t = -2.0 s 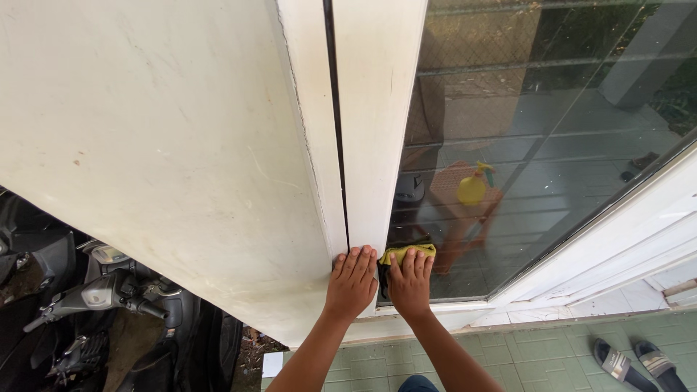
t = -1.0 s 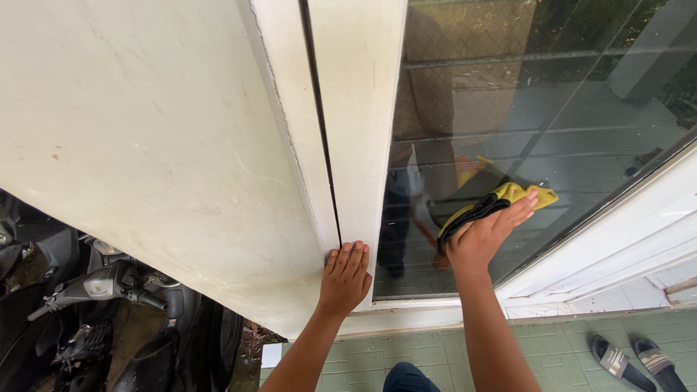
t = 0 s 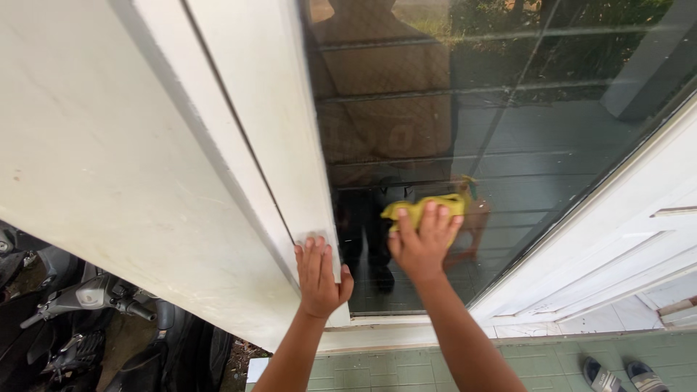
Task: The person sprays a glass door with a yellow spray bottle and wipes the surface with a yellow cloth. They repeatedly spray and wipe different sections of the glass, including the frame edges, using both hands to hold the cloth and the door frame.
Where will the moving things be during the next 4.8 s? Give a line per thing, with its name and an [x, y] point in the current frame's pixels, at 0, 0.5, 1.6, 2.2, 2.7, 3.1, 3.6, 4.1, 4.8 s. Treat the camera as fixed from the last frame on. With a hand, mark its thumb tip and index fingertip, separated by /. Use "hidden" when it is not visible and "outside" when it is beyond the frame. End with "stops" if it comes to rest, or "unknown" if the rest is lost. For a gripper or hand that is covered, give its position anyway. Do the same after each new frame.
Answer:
yellow cloth with black trim: [423, 211] [530, 216] [483, 257] [496, 243] [494, 238] [483, 253] [493, 254] [468, 247] [383, 256]
left hand: [341, 265]/[326, 245] [340, 244]/[318, 229] [343, 245]/[317, 233] [341, 245]/[315, 232] [342, 244]/[317, 232] [341, 244]/[318, 232] [344, 244]/[320, 230] [338, 249]/[324, 231] [339, 266]/[338, 245]
right hand: [396, 229]/[403, 207] [501, 230]/[527, 206] [460, 270]/[475, 251] [471, 256]/[492, 238] [469, 252]/[488, 232] [459, 264]/[478, 247] [471, 268]/[486, 251] [446, 261]/[464, 243] [357, 271]/[363, 250]

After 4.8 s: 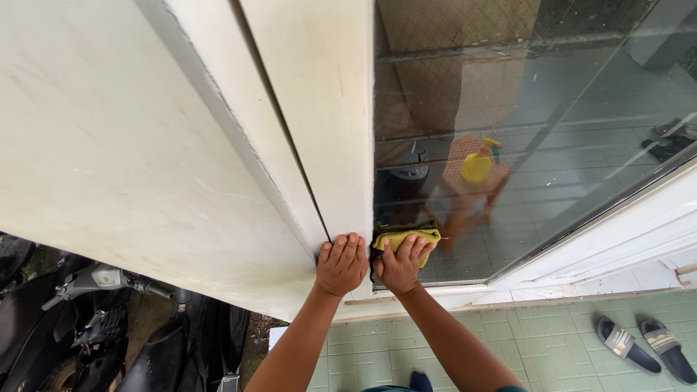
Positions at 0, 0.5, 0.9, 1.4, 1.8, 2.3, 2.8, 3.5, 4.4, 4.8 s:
yellow cloth with black trim: [405, 241] [413, 208] [416, 207] [408, 215] [414, 201] [432, 247] [405, 255] [402, 266] [462, 255] [493, 252]
right hand: [378, 256]/[384, 236] [386, 224]/[387, 199] [386, 226]/[392, 201] [383, 232]/[383, 209] [384, 218]/[390, 194] [416, 254]/[441, 243] [416, 250]/[407, 233] [424, 252]/[399, 237] [506, 244]/[462, 220] [514, 244]/[490, 223]

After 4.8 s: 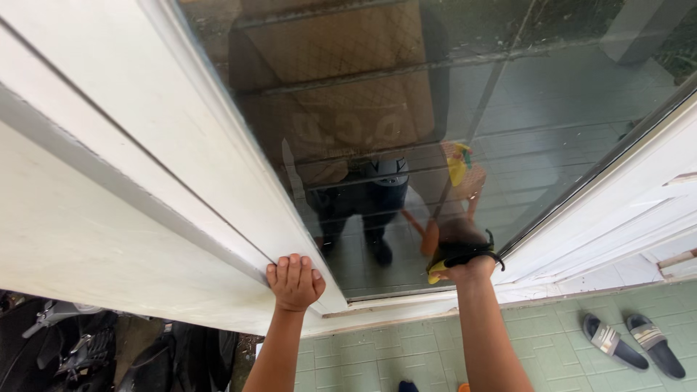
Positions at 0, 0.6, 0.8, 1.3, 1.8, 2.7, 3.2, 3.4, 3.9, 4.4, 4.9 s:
yellow cloth with black trim: [462, 256] [460, 251] [450, 248] [449, 246] [409, 253] [473, 236] [431, 211] [415, 236] [376, 214] [478, 196] [426, 219]
left hand: [313, 271]/[304, 255] [313, 272]/[293, 262] [314, 272]/[293, 262] [315, 271]/[295, 262] [313, 272]/[293, 263] [311, 269]/[290, 261] [311, 269]/[292, 259] [313, 270]/[293, 260] [318, 270]/[302, 255] [312, 287]/[303, 262] [299, 252]/[283, 227]
right hand: [481, 246]/[457, 228] [475, 247]/[471, 233] [434, 255]/[453, 239] [429, 264]/[435, 243] [394, 268]/[387, 252] [448, 250]/[462, 227] [399, 232]/[407, 205] [395, 252]/[392, 231] [355, 231]/[353, 206] [437, 212]/[473, 179] [401, 239]/[406, 212]

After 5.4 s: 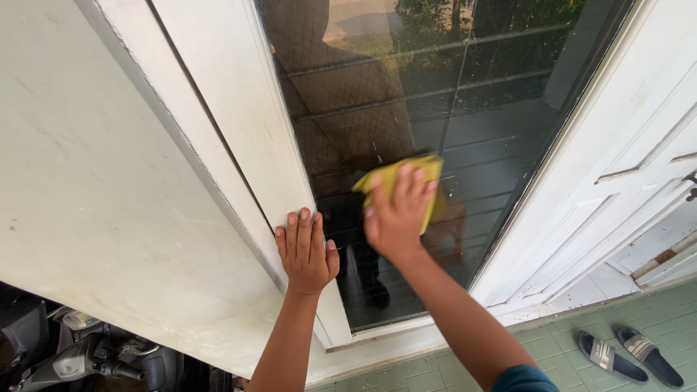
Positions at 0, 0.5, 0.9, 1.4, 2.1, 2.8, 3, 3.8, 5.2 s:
yellow cloth with black trim: [401, 185] [496, 154] [396, 200] [528, 136] [509, 136] [348, 178] [420, 158] [427, 146] [340, 63]
left hand: [325, 240]/[315, 213] [325, 238]/[317, 213] [323, 238]/[317, 215] [323, 239]/[316, 218] [322, 238]/[310, 218] [306, 244]/[298, 221] [306, 242]/[299, 220] [277, 213]/[278, 181] [261, 154]/[256, 112]
right hand: [378, 205]/[383, 176] [466, 171]/[488, 136] [378, 220]/[374, 195] [494, 160]/[514, 121] [477, 151]/[512, 110] [326, 196]/[325, 164] [387, 182]/[399, 145] [388, 159]/[404, 121] [299, 80]/[289, 18]

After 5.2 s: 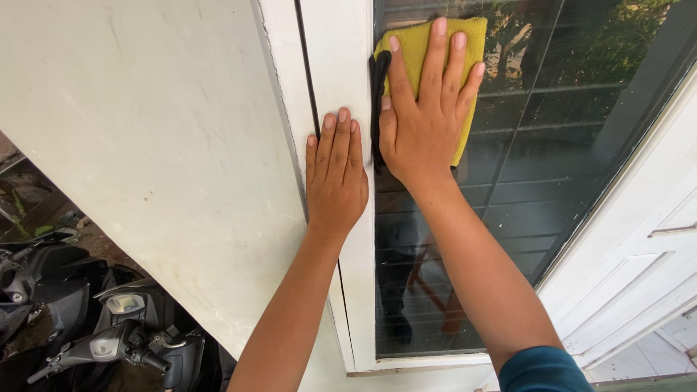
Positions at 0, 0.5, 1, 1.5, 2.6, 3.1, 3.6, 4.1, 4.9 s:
yellow cloth with black trim: [429, 87] [428, 98] [435, 75] [431, 72] outside outside outside [623, 97] [540, 199]
left hand: [346, 155]/[352, 120] [353, 94]/[362, 50] [359, 90]/[363, 41] [365, 94]/[360, 38] [376, 35]/outside [357, 42]/outside [355, 39]/outside [359, 75]/[332, 16] [353, 225]/[337, 198]
right hand: [392, 98]/[396, 50] [394, 106]/[397, 60] [399, 77]/[406, 26] [392, 76]/[403, 18] outside outside outside [588, 100]/[638, 51] [514, 206]/[554, 183]

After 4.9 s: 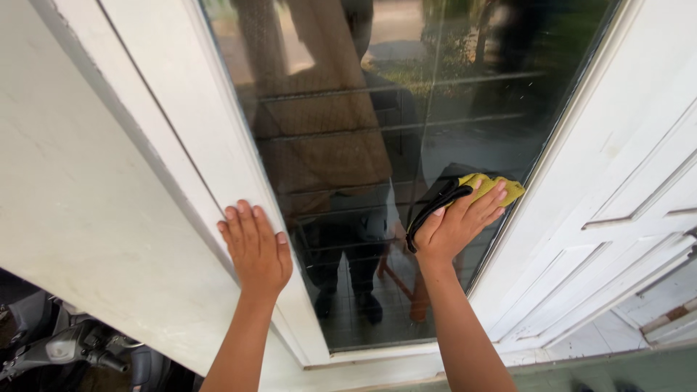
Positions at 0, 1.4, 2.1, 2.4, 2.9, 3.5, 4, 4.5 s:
yellow cloth with black trim: [468, 199] outside outside outside outside outside outside outside
left hand: [277, 232]/[255, 205] outside outside outside outside outside outside outside
right hand: [443, 206]/[481, 182] outside outside outside outside outside outside outside/[379, 385]

